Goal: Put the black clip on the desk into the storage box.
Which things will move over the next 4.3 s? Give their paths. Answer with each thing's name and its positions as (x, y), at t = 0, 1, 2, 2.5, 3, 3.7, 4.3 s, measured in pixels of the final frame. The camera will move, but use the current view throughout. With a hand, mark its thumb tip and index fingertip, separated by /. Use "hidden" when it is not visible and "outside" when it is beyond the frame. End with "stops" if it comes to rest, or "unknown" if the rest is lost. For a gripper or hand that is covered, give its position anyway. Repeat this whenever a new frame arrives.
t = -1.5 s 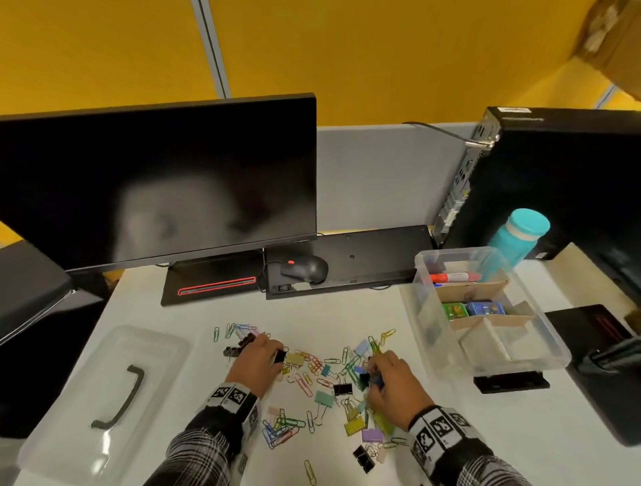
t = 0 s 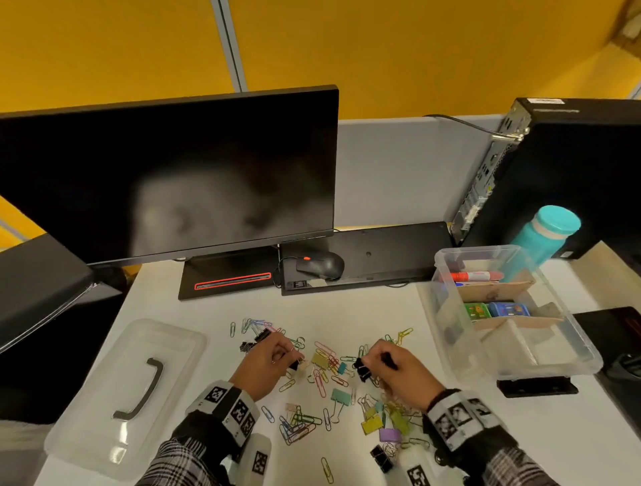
black binder clip: (362, 370) (395, 362) (395, 362) hidden hidden hidden (436, 375)
black binder clip: (388, 360) hidden (429, 422) stops
olive yellow binder clip: (320, 360) (320, 360) (448, 341) (524, 330) hidden hidden hidden
left hand: (297, 351)/(293, 354) (308, 348)/(304, 349) (338, 346)/(333, 354) (507, 338)/(484, 319) (511, 345)/(515, 323) (379, 347)/(394, 334) (369, 355)/(370, 348)
right hand: (363, 358)/(370, 368) (349, 389)/(337, 374) (485, 335)/(488, 329) (555, 350)/(556, 325) (562, 352)/(553, 330) (401, 373)/(382, 344) (426, 377)/(423, 381)

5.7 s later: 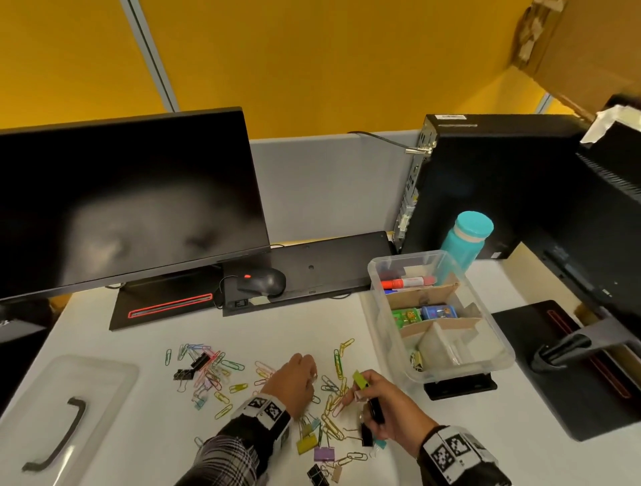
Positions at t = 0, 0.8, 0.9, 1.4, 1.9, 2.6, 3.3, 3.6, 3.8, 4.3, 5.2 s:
black binder clip: (367, 435) (367, 435) (367, 435) (367, 435) (367, 435) (367, 435) (367, 435) (365, 430) (364, 434) (359, 425) (375, 412)
purple binder clip: (324, 454) (324, 454) (324, 454) (324, 454) (324, 454) (324, 454) (324, 454) (325, 457) (327, 456) (305, 429) hidden
yellow binder clip: (306, 443) (306, 445) (308, 446) (293, 419) (355, 388) (450, 343) hidden hidden hidden hidden hidden
lime green binder clip: (361, 381) (413, 337) (428, 339) hidden hidden hidden hidden hidden hidden hidden hidden
small teal binder clip: (381, 443) (381, 443) (381, 443) (381, 443) (381, 443) (381, 443) (381, 443) hidden hidden hidden (377, 422)
left hand: (310, 375)/(314, 370) (297, 450)/(318, 426) (299, 450)/(318, 430) (299, 434)/(306, 403) (277, 354)/(284, 361) (452, 354)/(443, 331) (347, 383)/(359, 367) (332, 459)/(345, 451) (333, 453)/(344, 448) (310, 435)/(314, 424) (326, 469)/(320, 444)
right hand: (358, 396)/(357, 388) (406, 342)/(413, 338) (419, 343)/(433, 337) (413, 339)/(428, 329) (450, 344)/(444, 326) (470, 349)/(492, 319) (395, 427)/(381, 400) (391, 472)/(363, 448) (377, 445)/(359, 427) (363, 443)/(354, 412) (378, 402)/(372, 398)

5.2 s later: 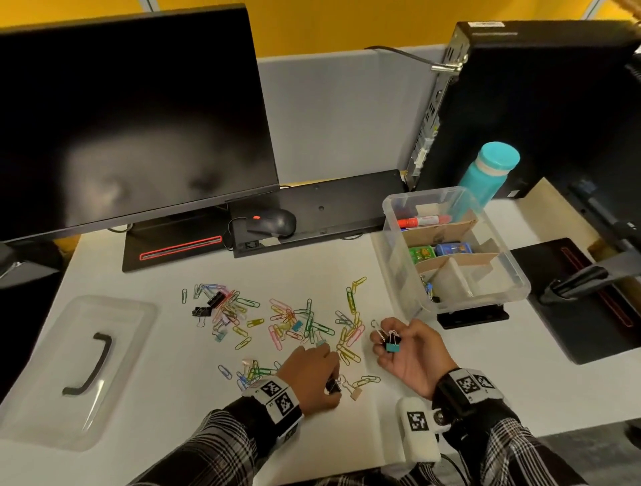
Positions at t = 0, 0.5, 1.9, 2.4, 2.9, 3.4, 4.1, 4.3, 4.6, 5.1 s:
black binder clip: (391, 340) hidden hidden (318, 328) (315, 330) (312, 331) hidden hidden hidden (243, 319)
black binder clip: (332, 386) hidden hidden hidden hidden hidden (153, 342) (145, 340) hidden hidden
small teal binder clip: (393, 348) hidden hidden hidden hidden (296, 319) hidden hidden hidden hidden
left hand: (343, 389)/(337, 368) (272, 329)/(265, 336) (251, 361)/(252, 350) (242, 359)/(240, 350) (235, 354)/(246, 346) (228, 357)/(233, 342) (165, 333)/(173, 335) (164, 324)/(158, 341) (166, 315)/(176, 315) (196, 312)/(197, 311)
right hand: (395, 330)/(388, 327) (315, 340)/(329, 338) (292, 324)/(306, 315) (307, 293)/(304, 312) (291, 329)/(272, 313) (282, 304)/(284, 306) (226, 340)/(224, 330) (216, 338)/(209, 328) (207, 341)/(208, 331) (220, 297)/(224, 316)

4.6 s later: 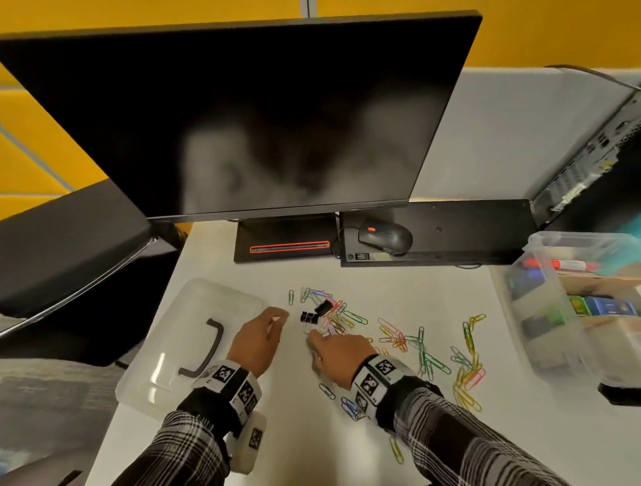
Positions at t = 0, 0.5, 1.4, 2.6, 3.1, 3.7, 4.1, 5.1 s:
black binder clip: hidden (366, 339) (391, 341) hidden hidden hidden hidden hidden
black binder clip: (309, 318) (314, 323) (290, 322) (313, 321) (364, 331) (440, 370) (578, 344) hidden
black binder clip: (324, 308) (324, 308) (324, 308) hidden (583, 309) hidden hidden hidden
left hand: (282, 316)/(289, 317) (306, 318)/(305, 316) (280, 313)/(281, 329) (303, 311)/(309, 328) (358, 317)/(361, 335) (437, 347)/(433, 369) (579, 328)/(559, 333) (494, 307)/(500, 308)
right hand: (318, 351)/(317, 340) (346, 311)/(352, 333) (365, 296)/(362, 319) (342, 304)/(345, 307) (588, 298)/(576, 315) (612, 324)/(595, 326) outside outside/(639, 328)

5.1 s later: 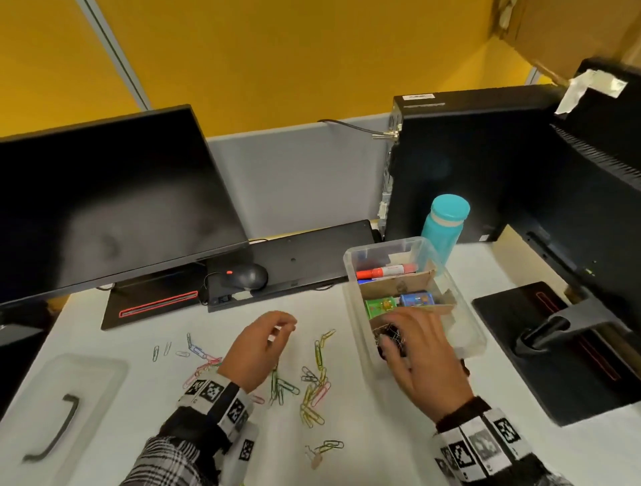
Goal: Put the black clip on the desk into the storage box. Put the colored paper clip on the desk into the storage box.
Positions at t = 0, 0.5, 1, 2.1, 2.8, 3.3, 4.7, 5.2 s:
pile of colored paper clips: (290, 383) (290, 383) (290, 383) (290, 383) (290, 383) (280, 390) (269, 388) (269, 387)
left hand: (291, 324)/(299, 324) outside/(180, 465) (230, 432)/(216, 422) (194, 452)/(180, 436) (229, 465)/(213, 456) (220, 412)/(215, 403) (186, 400)/(197, 354) (184, 368)/(180, 331)
right hand: (383, 337)/(380, 318) outside/(317, 427) (294, 445)/(297, 432) (303, 474)/(323, 425) outside/(326, 468) (294, 365)/(296, 362) (262, 365)/(292, 337) (247, 377)/(289, 343)

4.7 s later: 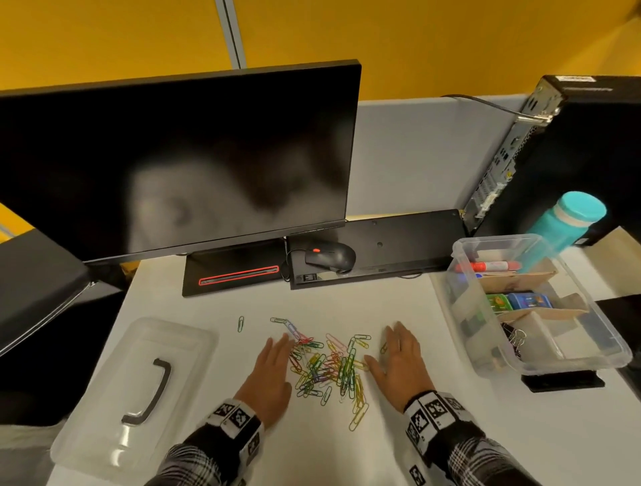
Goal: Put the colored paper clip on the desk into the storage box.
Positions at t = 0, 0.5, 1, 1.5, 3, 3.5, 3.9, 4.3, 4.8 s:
clear plastic storage box: (532, 306) (532, 306) (532, 306) (537, 304) (436, 308) stops
pile of colored paper clips: (329, 369) (327, 367) (325, 367) (336, 370) (323, 371) (312, 371) (320, 376) (324, 378) (319, 375)
small bunch of colored paper clips: hidden hidden hidden hidden hidden hidden hidden (338, 372) (404, 337)
left hand: (284, 377)/(292, 332) (274, 344)/(268, 306) (277, 359)/(291, 316) (315, 359)/(317, 326) (305, 404)/(292, 332) (306, 385)/(312, 356) (304, 369)/(309, 357) stops
right hand: (366, 351)/(388, 324) (364, 362)/(390, 331) (348, 369)/(371, 332) (480, 351)/(483, 317) (325, 414)/(365, 353) (322, 381)/(321, 359) (338, 372)/(329, 362) (342, 368)/(334, 366) (405, 341)/(394, 336)

